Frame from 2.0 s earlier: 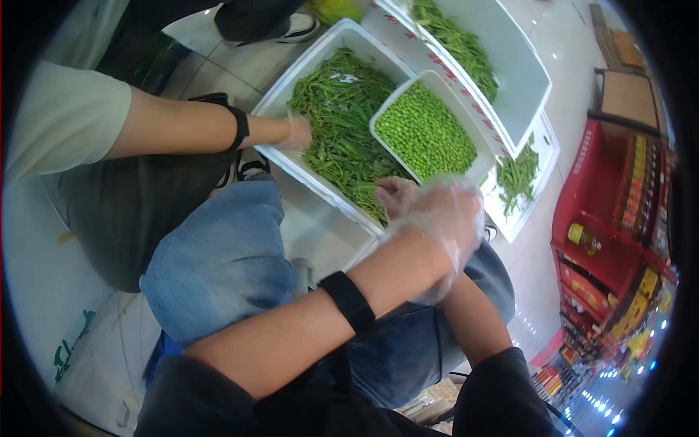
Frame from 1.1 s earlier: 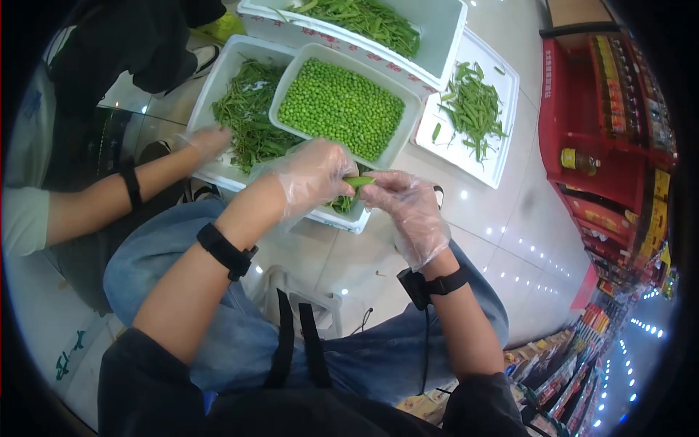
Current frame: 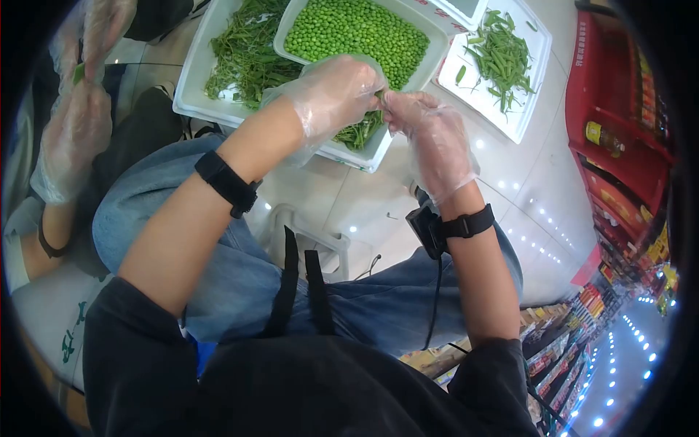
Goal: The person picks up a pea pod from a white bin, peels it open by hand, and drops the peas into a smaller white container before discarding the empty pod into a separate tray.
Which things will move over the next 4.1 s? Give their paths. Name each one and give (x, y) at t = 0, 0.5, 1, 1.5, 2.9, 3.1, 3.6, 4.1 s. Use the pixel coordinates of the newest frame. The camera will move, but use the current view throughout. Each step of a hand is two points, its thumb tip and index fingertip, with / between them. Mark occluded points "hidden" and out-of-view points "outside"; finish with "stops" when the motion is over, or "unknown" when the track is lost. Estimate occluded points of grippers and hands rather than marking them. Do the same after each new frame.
green pea pod: (380, 95) (396, 92) (401, 81) (401, 85) (397, 111) (398, 114) (409, 92) (404, 87)
left hand: (375, 104)/(374, 92) (398, 107)/(386, 102) (399, 97)/(386, 95) (396, 94)/(391, 79) (388, 122)/(392, 110) (390, 124)/(393, 110) (403, 108)/(403, 98) (405, 100)/(403, 93)
right hand: (389, 99)/(388, 102) (405, 97)/(400, 95) (420, 81)/(412, 79) (419, 86)/(410, 85) (413, 116)/(409, 94) (411, 115)/(407, 95) (431, 95)/(421, 82) (420, 83)/(409, 87)

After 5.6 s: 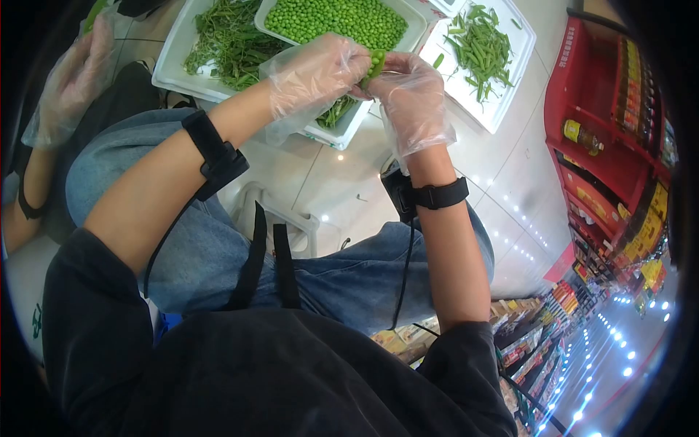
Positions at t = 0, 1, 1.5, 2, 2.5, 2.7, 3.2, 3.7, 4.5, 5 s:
green pea pod: (376, 62) (373, 54) (375, 47) (384, 35) (389, 32) (388, 33) (370, 27) (377, 26) (375, 19) (371, 24)
left hand: (375, 62)/(359, 82) (363, 62)/(354, 75) (367, 53)/(351, 69) (384, 40)/(369, 58) (387, 35)/(370, 52) (384, 33)/(369, 49) (366, 31)/(374, 42) (362, 31)/(360, 49) (362, 26)/(364, 40) (358, 27)/(356, 37)
right hand: (369, 78)/(377, 63) (382, 68)/(385, 51) (369, 61)/(386, 49) (382, 46)/(389, 41) (398, 38)/(396, 37) (406, 35)/(403, 32) (418, 33)/(421, 31) (386, 40)/(392, 33) (371, 43)/(373, 43) (369, 49)/(372, 41)

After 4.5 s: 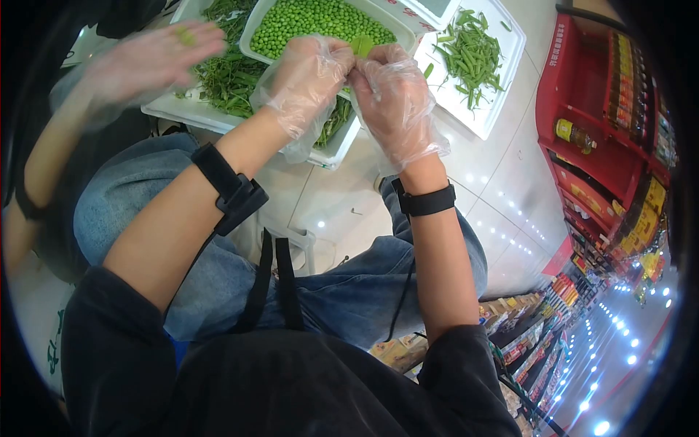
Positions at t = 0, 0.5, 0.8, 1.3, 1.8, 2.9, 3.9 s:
green pea pod: (362, 46) (358, 51) (358, 56) (360, 56) (358, 82) (371, 68) hidden
left hand: (349, 55)/(351, 68) (345, 55)/(343, 63) (346, 60)/(346, 73) (346, 65)/(344, 68) (348, 70)/(341, 78) (344, 66)/(336, 65) (368, 124)/(367, 121)
right hand: (359, 74)/(361, 73) (357, 80)/(360, 70) (358, 86)/(360, 77) (354, 87)/(358, 80) (349, 92)/(357, 88) (365, 86)/(352, 90) (261, 114)/(260, 110)

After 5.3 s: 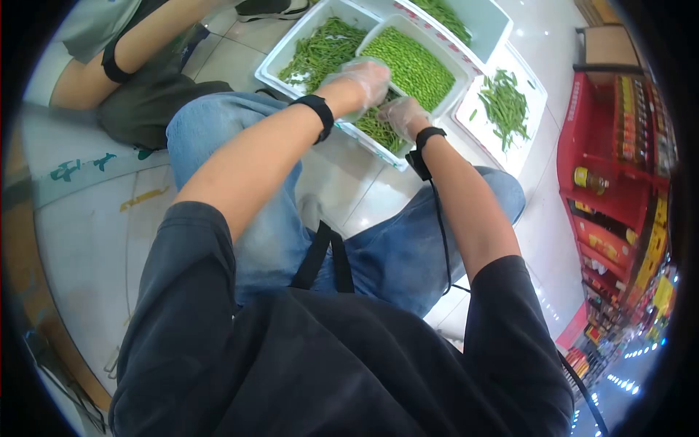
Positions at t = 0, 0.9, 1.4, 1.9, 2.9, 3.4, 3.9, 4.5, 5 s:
green pea pod: hidden hidden (397, 111) (408, 102) stops
left hand: (374, 87)/(373, 87) (383, 140)/(378, 134) (395, 111)/(379, 108) (409, 93)/(405, 97) (408, 95)/(407, 97) (409, 93)/(406, 98) (408, 88)/(407, 92) (409, 91)/(404, 97) (406, 100)/(405, 99)
right hand: (379, 122)/(384, 115) (397, 142)/(401, 132) (402, 118)/(405, 115) (408, 111)/(413, 109) (407, 108)/(413, 109) (407, 109)/(416, 111) (411, 106)/(412, 106) (407, 111)/(414, 110) (414, 101)/(412, 104)

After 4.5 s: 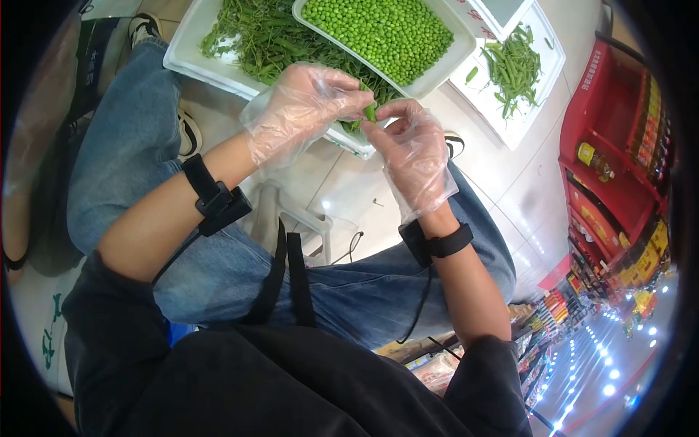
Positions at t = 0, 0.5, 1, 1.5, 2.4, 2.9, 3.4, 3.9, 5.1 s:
green pea pod: (369, 107) (372, 104) (366, 112) (366, 122) (367, 124) (375, 109) (369, 108) (373, 111) (368, 127)
left hand: (372, 99)/(365, 98) (367, 108)/(369, 97) (370, 122)/(373, 106) (365, 117)/(364, 117) (368, 107)/(366, 105) (368, 117)/(364, 104) (366, 121)/(362, 109) (368, 120)/(362, 111) (373, 106)/(372, 113)
right hand: (369, 127)/(382, 119) (381, 113)/(380, 110) (378, 117)/(378, 118) (376, 116)/(375, 118) (378, 115)/(375, 117) (382, 113)/(377, 115) (373, 115)/(375, 116) (380, 117)/(378, 113) (387, 107)/(377, 110)

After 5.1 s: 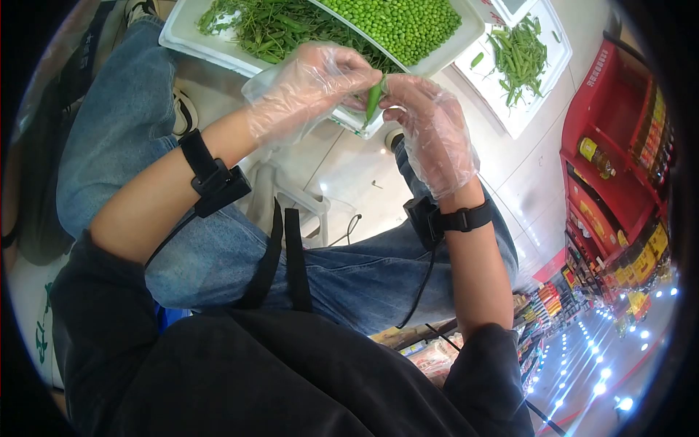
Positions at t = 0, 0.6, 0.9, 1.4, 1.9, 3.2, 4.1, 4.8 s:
green pea pod: (374, 102) (366, 103) (363, 107) (360, 112) (359, 115) (370, 86) (373, 92) (359, 81)
left hand: (380, 80)/(377, 88) (375, 85)/(367, 87) (373, 89)/(366, 90) (372, 95)/(364, 95) (370, 95)/(364, 97) (371, 102)/(359, 85) (364, 100)/(370, 89) (343, 85)/(353, 89)
right hand: (394, 81)/(383, 85) (388, 79)/(380, 90) (385, 84)/(377, 95) (383, 99)/(378, 106) (373, 111)/(374, 109) (386, 107)/(394, 81) (375, 100)/(387, 87) (436, 59)/(446, 54)

